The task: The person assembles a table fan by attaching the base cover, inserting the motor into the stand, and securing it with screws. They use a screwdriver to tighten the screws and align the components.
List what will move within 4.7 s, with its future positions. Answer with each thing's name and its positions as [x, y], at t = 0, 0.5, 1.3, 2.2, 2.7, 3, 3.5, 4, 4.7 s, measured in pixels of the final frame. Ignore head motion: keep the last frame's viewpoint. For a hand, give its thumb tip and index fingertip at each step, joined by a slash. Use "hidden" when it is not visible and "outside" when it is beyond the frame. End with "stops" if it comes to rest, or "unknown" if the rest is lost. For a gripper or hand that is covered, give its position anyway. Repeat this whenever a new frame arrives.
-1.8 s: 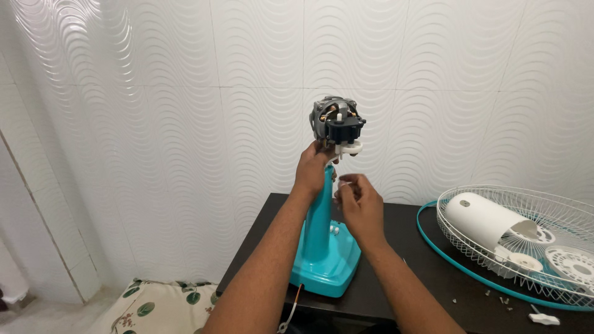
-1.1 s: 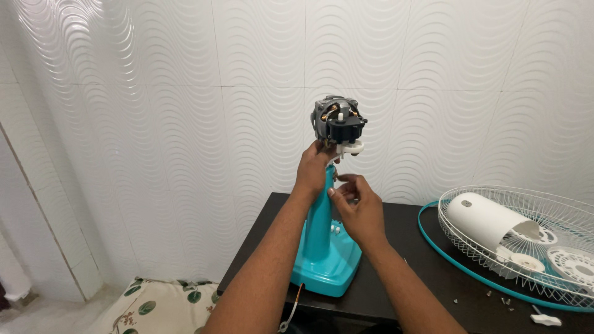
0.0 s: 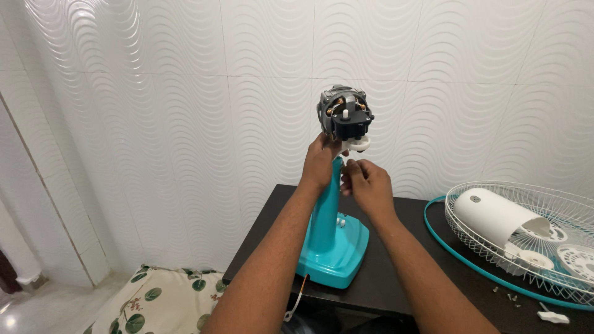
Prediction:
right hand: [347, 162]/[343, 171] [343, 169]/[342, 170] [344, 167]/[342, 167] [344, 160]/[341, 172] [343, 170]/[344, 169] [424, 251]/[395, 272] outside/[390, 333] outside [429, 321]/[384, 320]

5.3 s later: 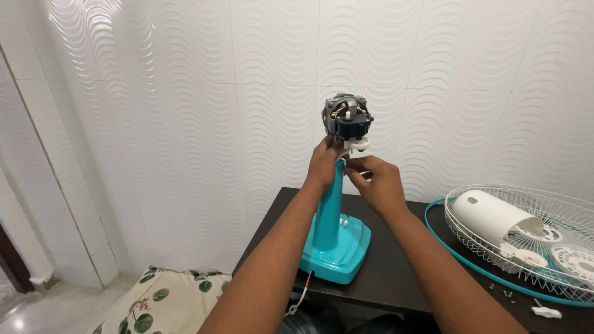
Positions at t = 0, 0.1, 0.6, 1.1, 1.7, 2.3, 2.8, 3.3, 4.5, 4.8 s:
grey fan motor with white neck bracket: [346, 117] [345, 117] [347, 117] [346, 116] [345, 115] [332, 116] [325, 120] [316, 129] [314, 142] [314, 141]
teal fan stand with base: [329, 232] [329, 232] [329, 232] [329, 232] [328, 234] [329, 235] [315, 247] [336, 239] [363, 247] [363, 247]
yellow-handled screwdriver: hidden hidden hidden hidden [417, 275] [400, 254] hidden hidden [399, 203] [398, 203]
left hand: [343, 142]/[348, 140] [342, 142]/[347, 142] [340, 142]/[347, 143] [342, 143]/[347, 143] [355, 153]/[344, 144] [344, 145]/[320, 141] [335, 154]/[310, 148] [344, 155]/[327, 157] [347, 156]/[349, 160] [345, 155]/[349, 160]
right hand: [348, 169]/[349, 162] [347, 170]/[346, 161] [347, 172]/[347, 166] [360, 195]/[363, 194] [410, 279]/[418, 268] [402, 267]/[390, 256] [309, 228]/[321, 226] [323, 240]/[332, 228] [399, 220]/[406, 183] [393, 209]/[394, 191]

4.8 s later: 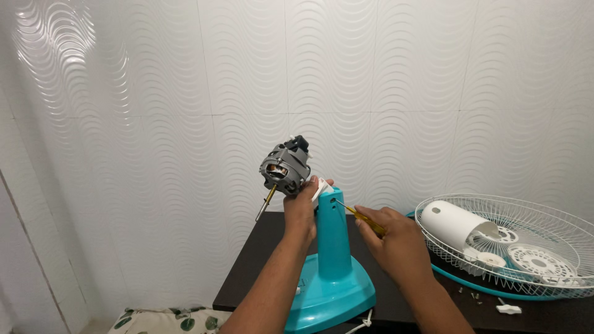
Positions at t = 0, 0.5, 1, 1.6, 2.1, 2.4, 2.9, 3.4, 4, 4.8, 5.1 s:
yellow-handled screwdriver: [364, 219] [359, 218] [351, 213] [347, 210] [343, 208] [343, 208] [342, 205] [348, 203] [352, 202] [351, 201] [345, 202]
right hand: [360, 225]/[359, 208] [352, 220]/[358, 214] [343, 210]/[358, 220] [347, 217]/[358, 216] [363, 228]/[358, 218] [347, 215]/[353, 215] [360, 219]/[353, 204] [350, 201]/[349, 208] [376, 216]/[353, 192] [370, 217]/[353, 199] [363, 219]/[357, 206]

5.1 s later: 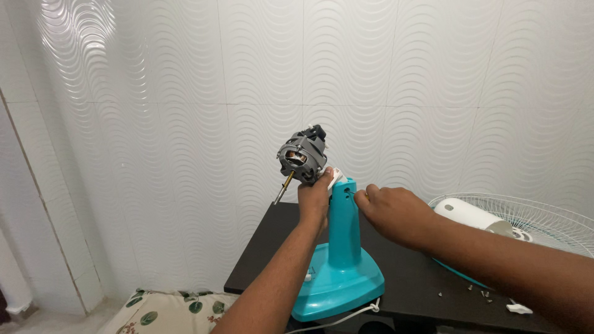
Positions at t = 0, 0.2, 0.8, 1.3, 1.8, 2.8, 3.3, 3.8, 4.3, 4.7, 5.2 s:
right hand: [376, 214]/[370, 200] [360, 202]/[365, 200] [376, 210]/[366, 189] [363, 193]/[368, 199] [365, 209]/[365, 200] [361, 193]/[365, 201] [364, 200]/[369, 191] [357, 183]/[361, 199] [374, 212]/[363, 195] [354, 192]/[361, 203] [364, 208]/[364, 198]

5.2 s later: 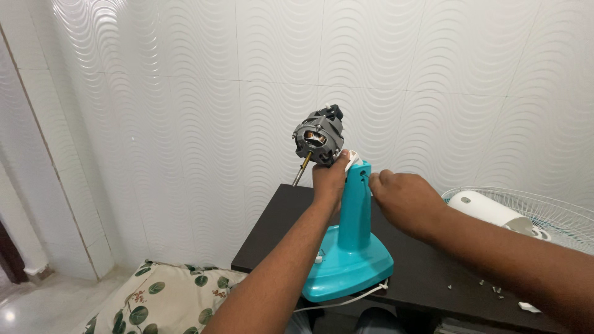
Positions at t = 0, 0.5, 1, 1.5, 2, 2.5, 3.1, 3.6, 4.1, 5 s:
right hand: [380, 194]/[380, 184] [382, 184]/[384, 178] [380, 175]/[377, 184] [387, 188]/[382, 178] [380, 176]/[377, 186] [376, 193]/[382, 175] [380, 188]/[382, 183] [380, 185]/[381, 175] [375, 182]/[380, 187] [374, 180]/[376, 180]

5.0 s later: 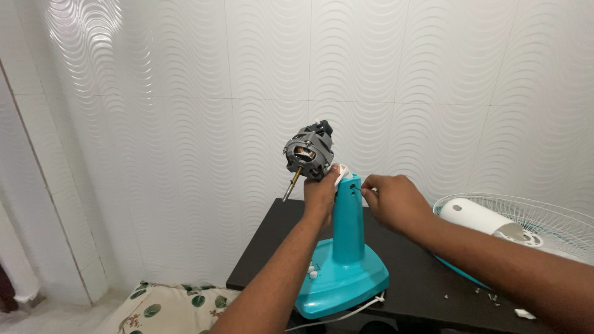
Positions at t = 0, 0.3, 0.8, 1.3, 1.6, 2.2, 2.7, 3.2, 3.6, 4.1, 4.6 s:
grey fan motor with white neck bracket: [309, 151] [307, 153] [307, 152] [309, 154] [310, 153] [307, 154] [307, 153] [308, 154] [309, 153] [314, 156] [332, 143]
yellow-handled screwdriver: [368, 189] [368, 194] [363, 194] [368, 193] [373, 194] [363, 193] [365, 194] [380, 202] [399, 262] [404, 269] [404, 269]
left hand: [335, 167]/[341, 173] [335, 167]/[339, 172] [334, 168]/[338, 173] [335, 169]/[338, 172] [336, 168]/[341, 174] [335, 168]/[340, 175] [336, 169]/[340, 175] [336, 170]/[341, 175] [338, 169]/[347, 169] [342, 170]/[348, 172] [347, 167]/[343, 167]
right hand: [366, 192]/[368, 192] [366, 192]/[371, 194] [381, 210]/[371, 195] [363, 188]/[365, 198] [374, 201]/[374, 191] [367, 204]/[365, 198] [362, 189]/[364, 198] [384, 208]/[381, 205] [398, 272]/[398, 255] [326, 227]/[367, 199] [329, 232]/[355, 204]

